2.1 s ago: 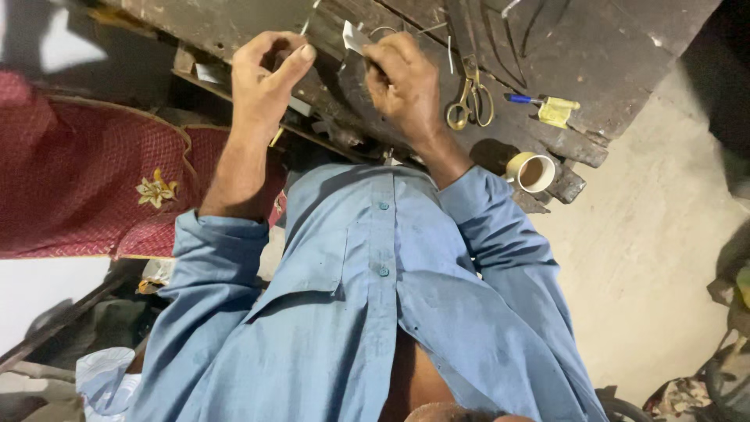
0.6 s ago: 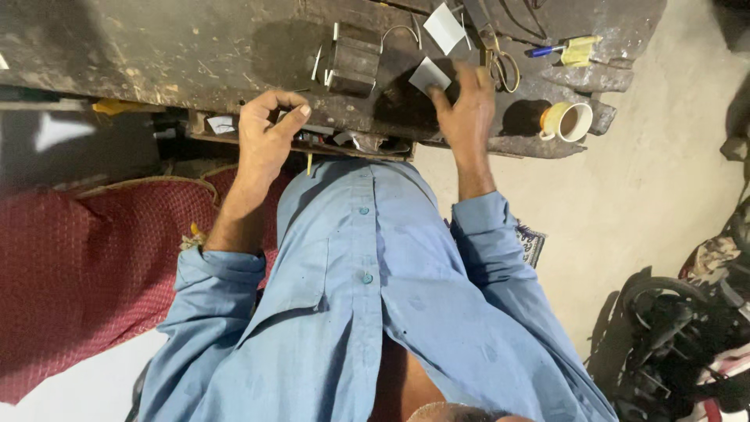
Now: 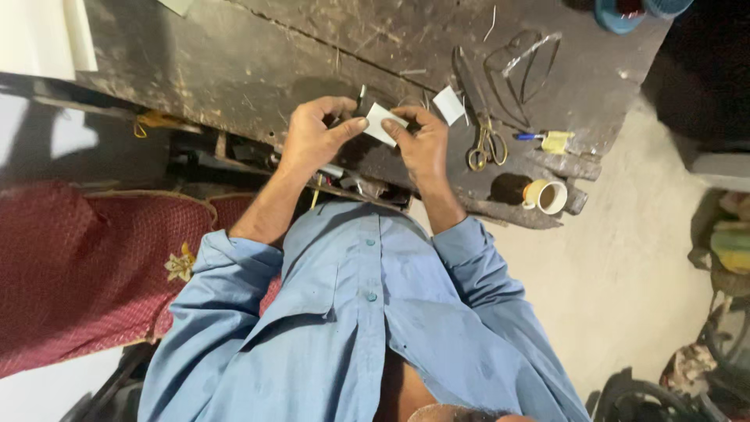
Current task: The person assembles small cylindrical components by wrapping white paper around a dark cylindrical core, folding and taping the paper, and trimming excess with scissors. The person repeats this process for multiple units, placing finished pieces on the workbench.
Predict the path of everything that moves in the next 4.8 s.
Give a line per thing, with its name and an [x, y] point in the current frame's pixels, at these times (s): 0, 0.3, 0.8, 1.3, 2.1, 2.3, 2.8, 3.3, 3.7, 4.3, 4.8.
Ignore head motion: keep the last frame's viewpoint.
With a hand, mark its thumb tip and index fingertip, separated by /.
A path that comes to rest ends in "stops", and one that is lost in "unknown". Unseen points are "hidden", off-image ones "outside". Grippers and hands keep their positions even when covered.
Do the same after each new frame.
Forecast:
white paper rectangle: [383, 124] [379, 115] [379, 117] [376, 123] [377, 139] [374, 134] [374, 140] [373, 135] [367, 136] stops
left hand: [362, 124]/[351, 108] [372, 111]/[361, 89] [366, 109]/[360, 100] [370, 113]/[362, 96] [371, 127]/[366, 121] [368, 125]/[363, 118] [365, 139]/[367, 123] [364, 131]/[356, 119] [357, 131]/[347, 121] [352, 127]/[343, 127] [354, 126]/[344, 128]
right hand: [384, 120]/[392, 109] [383, 105]/[398, 107] [388, 115]/[400, 104] [384, 122]/[393, 108] [392, 134]/[399, 126] [390, 143]/[393, 125] [385, 141]/[389, 132] [385, 138]/[396, 132] [376, 139]/[395, 130] [378, 135]/[388, 134] [378, 138]/[386, 141]

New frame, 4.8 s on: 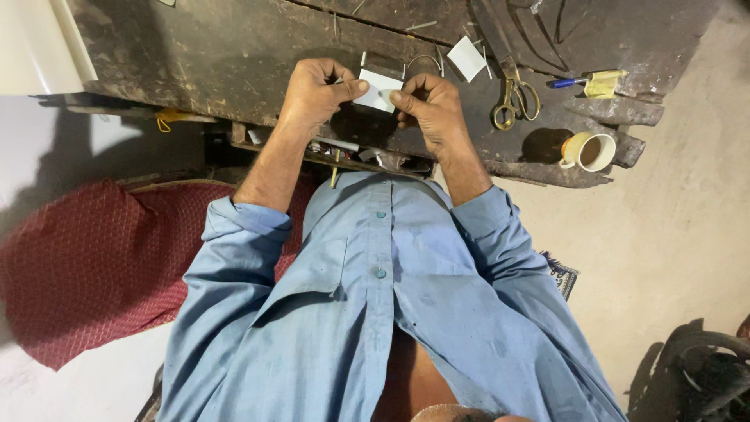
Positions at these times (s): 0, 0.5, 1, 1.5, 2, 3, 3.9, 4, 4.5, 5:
white paper rectangle: [377, 90] [379, 84] [377, 80] [380, 76] [390, 93] [428, 162] [320, 186] [307, 189] [257, 221] [324, 178]
grey-green paper piece: hidden hidden hidden hidden hidden hidden [312, 200] [302, 214] [269, 244] [320, 207]
wooden drawer: [337, 150] [337, 150] [337, 150] [337, 150] [337, 150] [337, 150] [345, 159] [340, 159] [336, 182] [352, 209]
left hand: [367, 83]/[356, 86] [368, 75]/[356, 82] [367, 72]/[356, 77] [365, 73]/[351, 69] [382, 99]/[366, 95] [416, 171]/[400, 166] [303, 178]/[306, 178] [289, 193]/[287, 187] [241, 233]/[236, 222] [309, 182]/[308, 177]
right hand: [394, 94]/[404, 96] [396, 82]/[404, 88] [392, 84]/[400, 92] [391, 81]/[401, 88] [399, 92]/[409, 82] [441, 161]/[456, 155] [393, 177]/[390, 158] [402, 170]/[395, 154] [387, 197]/[390, 184] [367, 203]/[365, 192]

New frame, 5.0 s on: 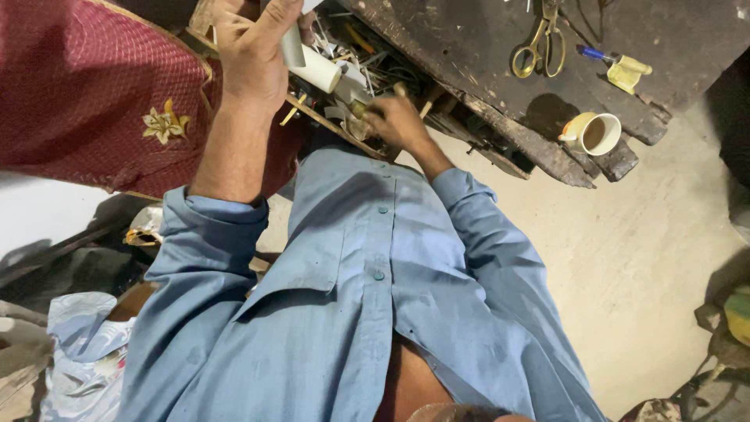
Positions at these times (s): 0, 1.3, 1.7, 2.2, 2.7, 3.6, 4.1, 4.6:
white paper rectangle: [311, 5] [307, 36] [431, 80] [459, 78] [447, 69] [413, 81] [409, 81] [400, 93]
grey-green paper piece: [292, 47] [272, 85] [324, 90] [380, 95] [389, 80] [399, 104] [419, 62] [405, 76]
wooden drawer: [328, 73] [296, 74] stops
left hand: outside [269, 41]/[269, 28] [400, 72]/[386, 81] [409, 81]/[412, 66] [399, 47]/[391, 20] [404, 84]/[410, 35] [401, 85]/[417, 53] [391, 97]/[395, 71]
right hand: [345, 108]/[347, 98] [378, 107]/[375, 68] [465, 99]/[460, 83] [489, 80]/[494, 78] [465, 79]/[469, 80] [418, 89]/[423, 83] [427, 84]/[428, 83] [414, 100]/[420, 89]

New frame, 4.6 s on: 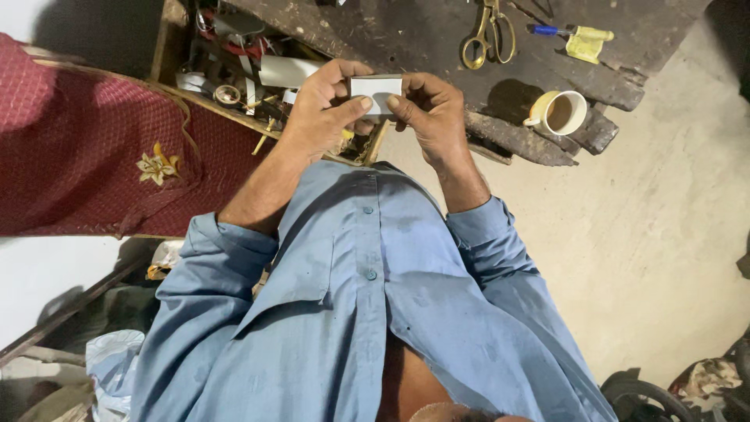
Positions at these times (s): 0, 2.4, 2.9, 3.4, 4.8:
white paper rectangle: [376, 95] [410, 21] outside [425, 234] [356, 99]
grey-green paper piece: [377, 77] [433, 19] outside [450, 176] [364, 87]
right hand: [390, 99]/[395, 87] [449, 55]/[467, 47] [414, 12]/[438, 7] [463, 216]/[477, 208] [376, 123]/[384, 112]

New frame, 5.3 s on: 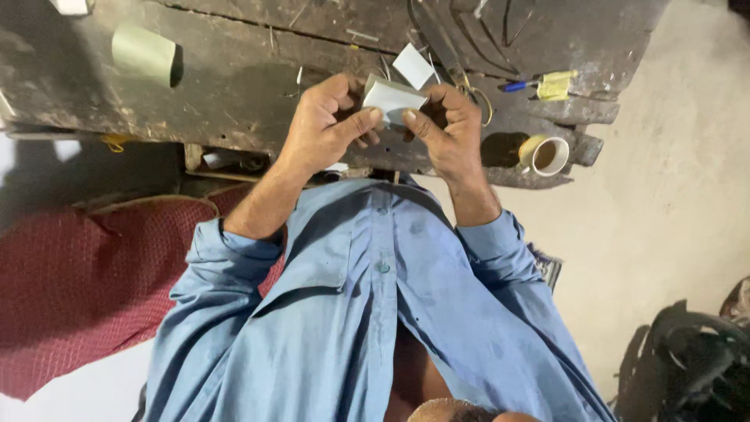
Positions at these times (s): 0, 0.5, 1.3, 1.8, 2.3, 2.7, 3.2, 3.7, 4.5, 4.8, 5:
white paper rectangle: [393, 102] [390, 84] [394, 83] [387, 92] stops
grey-green paper piece: [393, 84] [383, 65] [330, 51] [328, 46] [329, 50] [339, 41] [353, 34] [360, 35] [297, 80] [308, 88] [335, 97]
brass-handled scissors: [452, 68] [452, 68] [452, 68] [452, 68] [451, 65] [454, 63] [436, 83] [406, 93] [441, 84] [427, 85] [411, 88]
left hand: [377, 117]/[374, 100] [376, 98]/[372, 82] [333, 68]/[321, 63] [328, 53]/[314, 26] [332, 54]/[319, 26] [341, 42]/[327, 20] [362, 40]/[347, 7] [373, 45]/[360, 17] [291, 78]/[272, 38] [299, 86]/[287, 58] [324, 96]/[313, 73]
right hand: [407, 114]/[412, 105] [405, 91]/[410, 80] [409, 90]/[411, 85] [424, 101]/[434, 78] [453, 109]/[460, 94] [455, 108]/[475, 91] [443, 149]/[430, 126] [413, 164]/[409, 144] [428, 121]/[460, 119] [434, 121]/[447, 100] [389, 116]/[395, 84]

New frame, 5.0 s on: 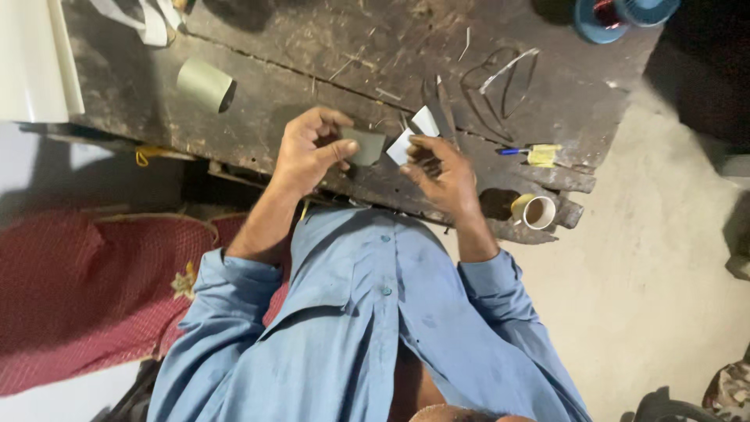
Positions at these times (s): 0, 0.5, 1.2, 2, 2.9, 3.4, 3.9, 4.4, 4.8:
grey-green paper piece: [362, 147] [360, 136] [350, 130] [354, 133] [355, 133] [357, 132] [357, 133] [352, 134] [347, 130]
left hand: [353, 144]/[346, 125] [351, 141]/[348, 124] [341, 128]/[338, 110] [343, 128]/[338, 108] [344, 128]/[339, 111] [347, 129]/[340, 110] [347, 136]/[341, 112] stops
right hand: [405, 168]/[413, 143] [374, 143]/[376, 132] [362, 132]/[367, 125] [368, 136]/[378, 128] [370, 139]/[379, 130] [370, 138]/[379, 128] [369, 137]/[378, 128] [364, 139]/[374, 130] [361, 139]/[371, 129]

